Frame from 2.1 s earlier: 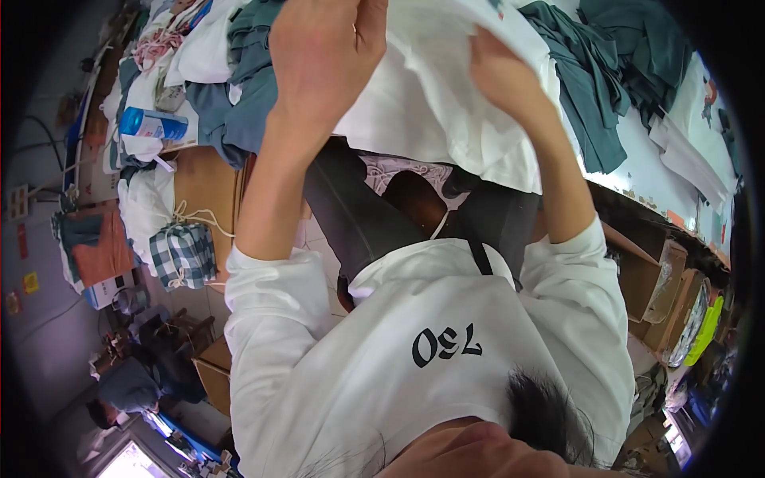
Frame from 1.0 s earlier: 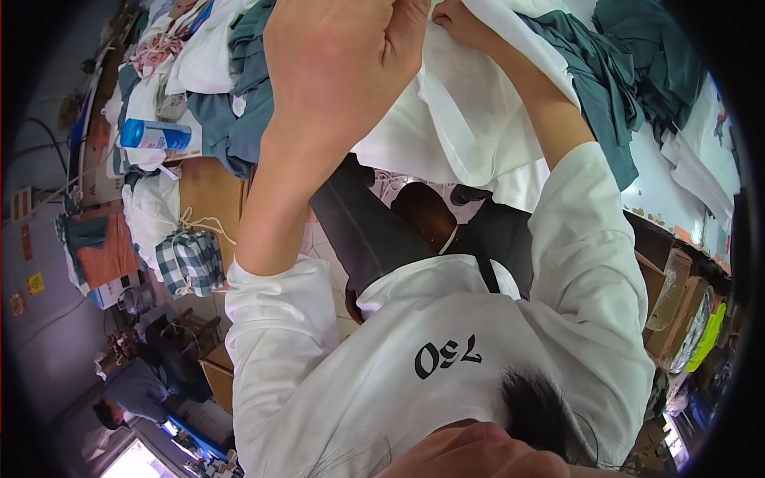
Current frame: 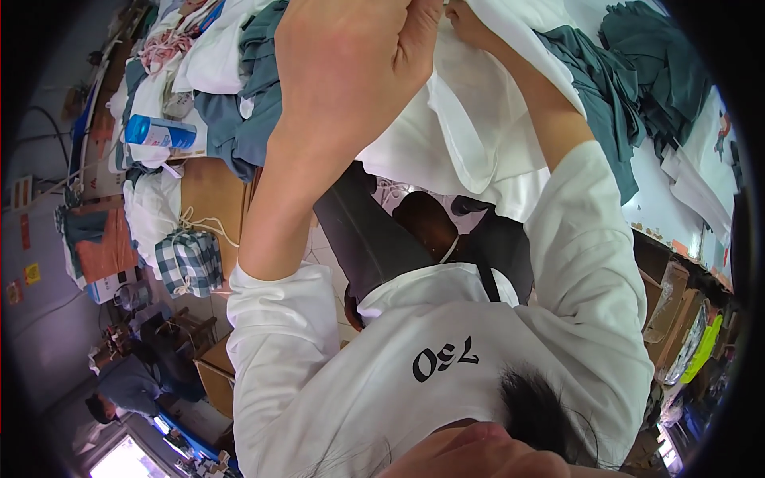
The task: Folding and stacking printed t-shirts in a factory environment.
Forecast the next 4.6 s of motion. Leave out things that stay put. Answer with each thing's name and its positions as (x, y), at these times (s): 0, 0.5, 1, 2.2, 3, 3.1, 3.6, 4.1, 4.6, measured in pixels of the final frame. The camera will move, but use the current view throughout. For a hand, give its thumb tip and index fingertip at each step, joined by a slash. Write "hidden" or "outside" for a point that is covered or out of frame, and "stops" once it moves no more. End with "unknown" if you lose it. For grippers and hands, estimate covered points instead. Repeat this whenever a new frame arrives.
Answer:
white bear-print shirt with green sleeves: (476, 96) (510, 125) (550, 125) (508, 118) (492, 90) (501, 84) (482, 82) outside outside
left hand: outside (445, 28)/(427, 20) (453, 37)/(445, 19) (431, 155)/(406, 117) (305, 179)/(305, 168) (294, 180)/(294, 169) (297, 178)/(303, 167) outside outside
right hand: (435, 25)/(438, 27) (564, 272)/(561, 273) (444, 114)/(429, 85) (551, 197)/(567, 189) (561, 223)/(561, 223) (572, 230)/(572, 230) (543, 232)/(537, 230) outside outside

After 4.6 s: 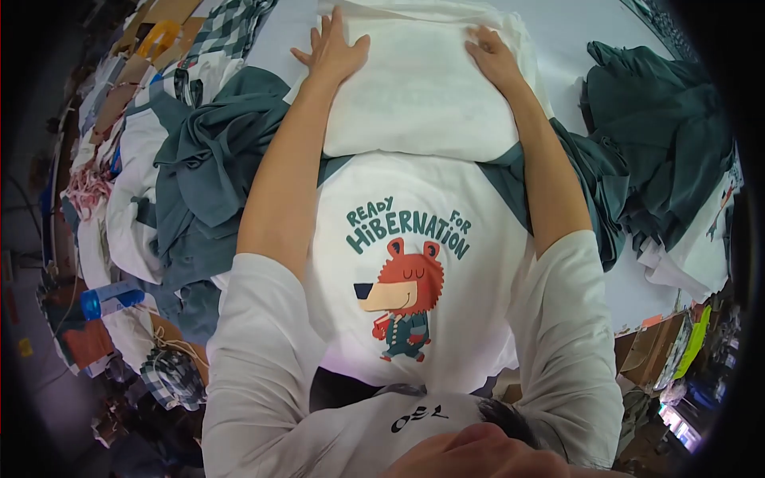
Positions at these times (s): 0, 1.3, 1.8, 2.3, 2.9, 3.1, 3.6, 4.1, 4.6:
white bear-print shirt with green sleeves: (412, 93) (441, 299) (441, 299) (441, 299) hidden hidden hidden hidden hidden
left hand: (358, 34)/(331, 11) (367, 356)/(369, 336) (371, 354)/(372, 337) (353, 359)/(361, 348) (352, 337)/(382, 325) (345, 353)/(366, 347) (346, 365)/(350, 366) (321, 347)/(322, 344) (320, 350)/(314, 349)
right hand: (465, 35)/(473, 23) (503, 271)/(507, 268) (463, 262)/(463, 256) (526, 345)/(527, 343) (486, 330)/(496, 326) (495, 320)/(501, 314) (529, 323)/(526, 324) (465, 363)/(476, 359) (456, 370)/(461, 370)

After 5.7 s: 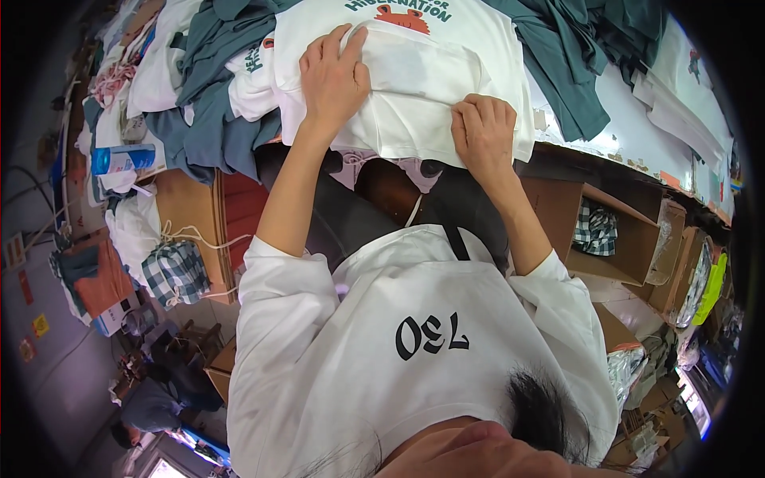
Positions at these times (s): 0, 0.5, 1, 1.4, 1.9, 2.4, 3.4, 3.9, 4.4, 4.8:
white bear-print shirt with green sleeves: (406, 62) (396, 63) (394, 72) (416, 64) (412, 49) (467, 27) (410, 18) (384, 43) (363, 36) (346, 28)
right hand: (458, 114)/(458, 107) (410, 137)/(400, 118) (488, 13)/outside (532, 23)/outside (446, 77)/(456, 45) (510, 5)/outside (459, 47)/(461, 55) outside outside outside

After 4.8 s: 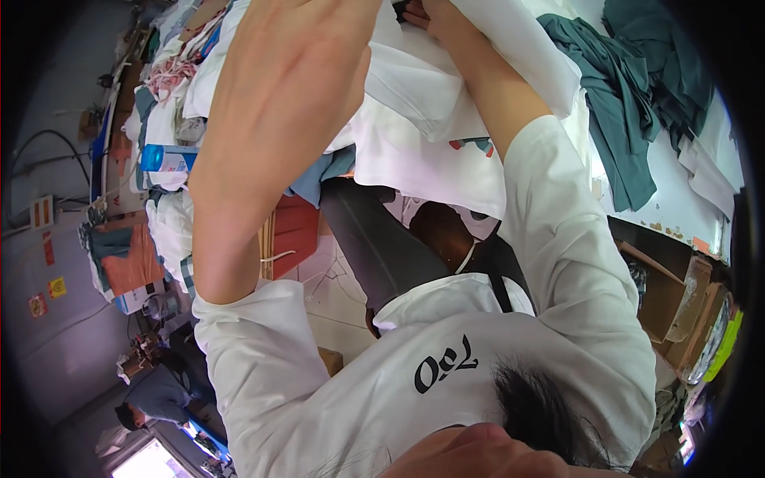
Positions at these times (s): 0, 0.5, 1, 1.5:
white bear-print shirt with green sleeves: (424, 69) (466, 93) (481, 118) (460, 101)
left hand: (319, 37)/outside (331, 51)/outside (347, 80)/outside (348, 117)/(362, 66)
right hand: outside (445, 8)/(440, 20) (444, 272)/(451, 257) (418, 97)/(415, 56)

